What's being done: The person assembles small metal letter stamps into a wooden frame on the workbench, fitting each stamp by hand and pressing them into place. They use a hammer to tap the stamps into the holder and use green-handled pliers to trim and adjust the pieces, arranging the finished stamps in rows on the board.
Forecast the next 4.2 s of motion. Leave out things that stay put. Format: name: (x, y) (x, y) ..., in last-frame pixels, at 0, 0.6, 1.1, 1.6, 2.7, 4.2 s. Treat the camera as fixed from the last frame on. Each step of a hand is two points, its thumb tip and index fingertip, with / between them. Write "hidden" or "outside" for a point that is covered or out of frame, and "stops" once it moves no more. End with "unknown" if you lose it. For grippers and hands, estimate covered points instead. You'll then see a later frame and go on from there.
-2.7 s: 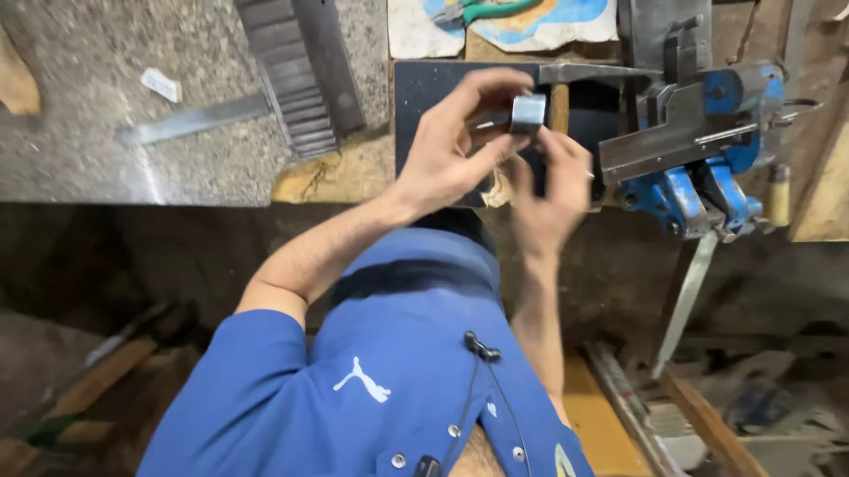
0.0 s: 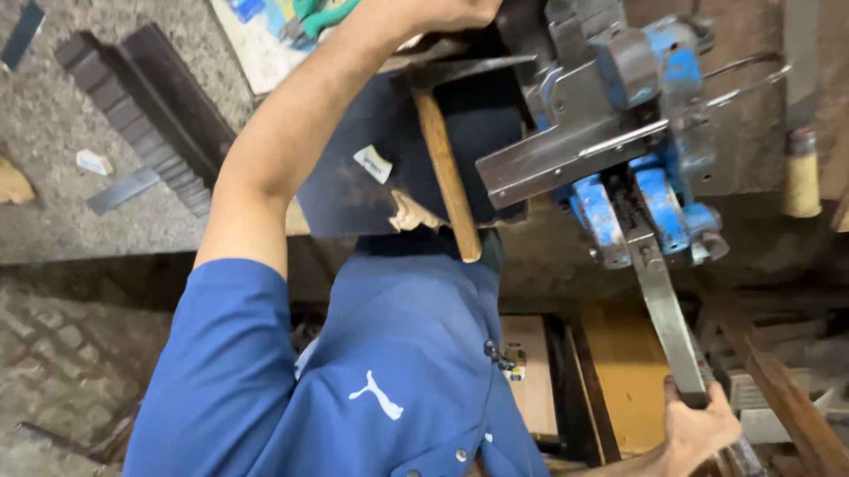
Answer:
bent steel cutting die outline: hidden hidden hidden (135, 210) outside outside
small wooden insert with white label: (374, 163) (374, 163) (374, 163) hidden (139, 233) (41, 184)
steel lever of blue bending machine: (667, 318) (657, 310) (663, 296) (663, 296) (663, 296) hidden
right hand: (663, 364)/(685, 367) (656, 348)/(672, 348) (612, 301)/(641, 298) (329, 168)/(324, 146) (8, 305)/outside outside

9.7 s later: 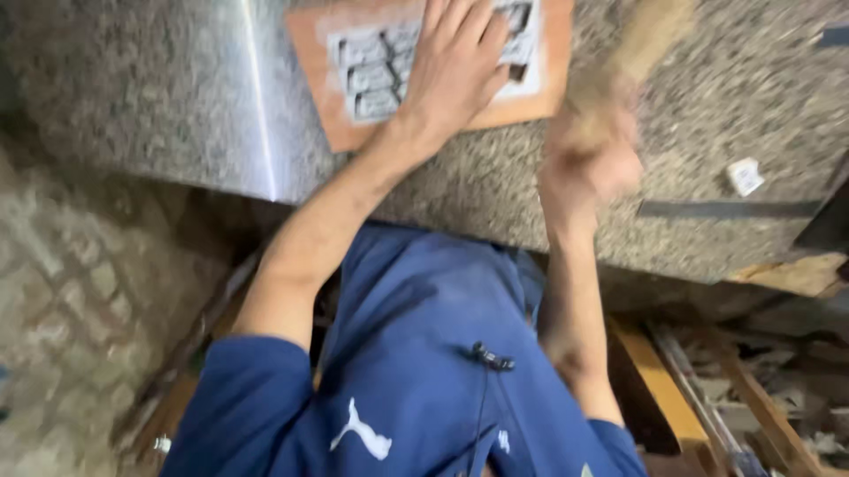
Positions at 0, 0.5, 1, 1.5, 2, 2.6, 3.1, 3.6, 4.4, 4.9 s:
bent steel cutting die outline: hidden hidden hidden hidden hidden hidden hidden (480, 58) (483, 63) (465, 68)
wooden mallet stick: (626, 69) (604, 78) (618, 73) stops
left hand: (504, 69)/(502, 36) (492, 84)/(489, 30) unknown
right hand: (548, 103)/(600, 67) (551, 118)/(597, 86) (617, 93)/(668, 56) (518, 82)/(527, 44) (524, 71)/(523, 33) (510, 74)/(514, 35) (508, 69)/(518, 30) (495, 74)/(497, 33) (492, 71)/(494, 21) (675, 104)/(745, 83)

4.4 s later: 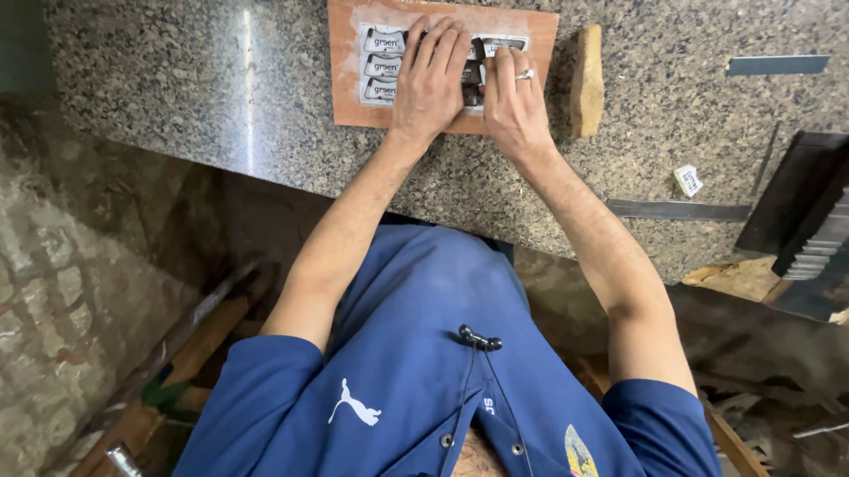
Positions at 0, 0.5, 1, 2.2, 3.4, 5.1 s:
orange wooden die board with labelled stamps: (442, 66) (442, 66) (439, 102) (440, 111) (421, 108) (408, 89)
left hand: (469, 46)/(479, 5) (454, 140)/(453, 69) (417, 51)/(426, 75) (425, 78)/(436, 77) (442, 94)/(434, 87) unknown
right hand: (483, 71)/(486, 28) (629, 106)/(681, 87) (759, 225)/(763, 214) (469, 102)/(467, 75) (478, 51)/(520, 15) (522, 145)/(528, 131)

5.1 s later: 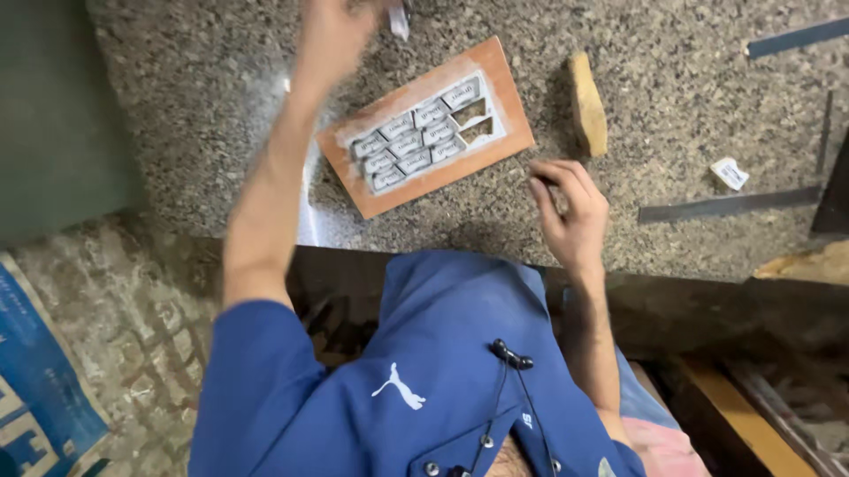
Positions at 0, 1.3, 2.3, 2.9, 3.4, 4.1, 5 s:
bent steel cutting die outline: hidden (565, 243) outside outside (842, 300) (792, 289) (530, 198)
right hand: (533, 180)/(537, 166) (549, 275)/(603, 251) (837, 312)/outside (825, 314)/outside outside/(842, 274) (844, 292)/(782, 273) (555, 41)/(573, 40)

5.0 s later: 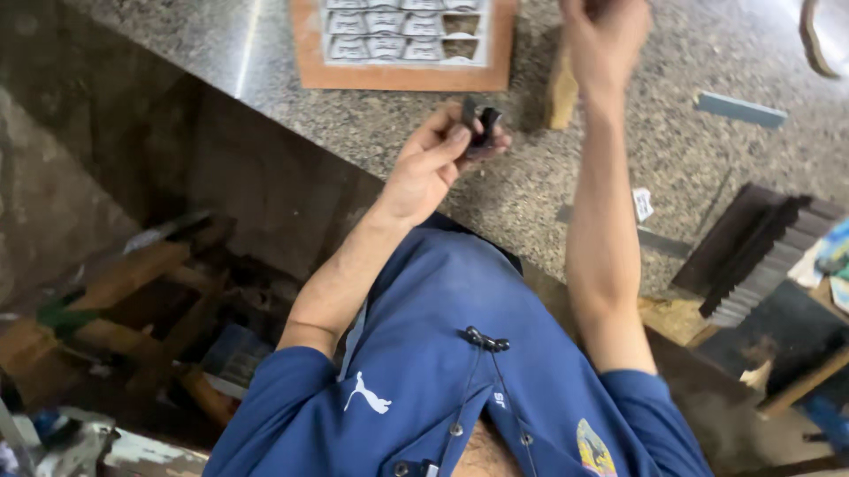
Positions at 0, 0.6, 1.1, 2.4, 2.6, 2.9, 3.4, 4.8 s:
bent steel cutting die outline: (479, 126) (548, 152) (558, 172) (576, 238) (593, 233) (598, 215) (585, 224) (592, 244)
small wooden insert with white label: hidden (591, 168) (577, 188) (594, 244) (586, 231) (599, 221) (586, 230) (592, 249)
left hand: (463, 131)/(475, 124) (528, 160)/(535, 155) (541, 186)/(539, 175) (554, 252)/(595, 223) (562, 225)/(583, 202) (571, 224)/(584, 197) (566, 233)/(587, 196) (578, 268)/(594, 223)
right hand: outside/(575, 2) (573, 187)/(594, 162) (556, 200)/(604, 186) (586, 242)/(608, 213) (615, 236)/(595, 216) (601, 225)/(622, 197) (610, 233)/(626, 211) (600, 270)/(638, 229)

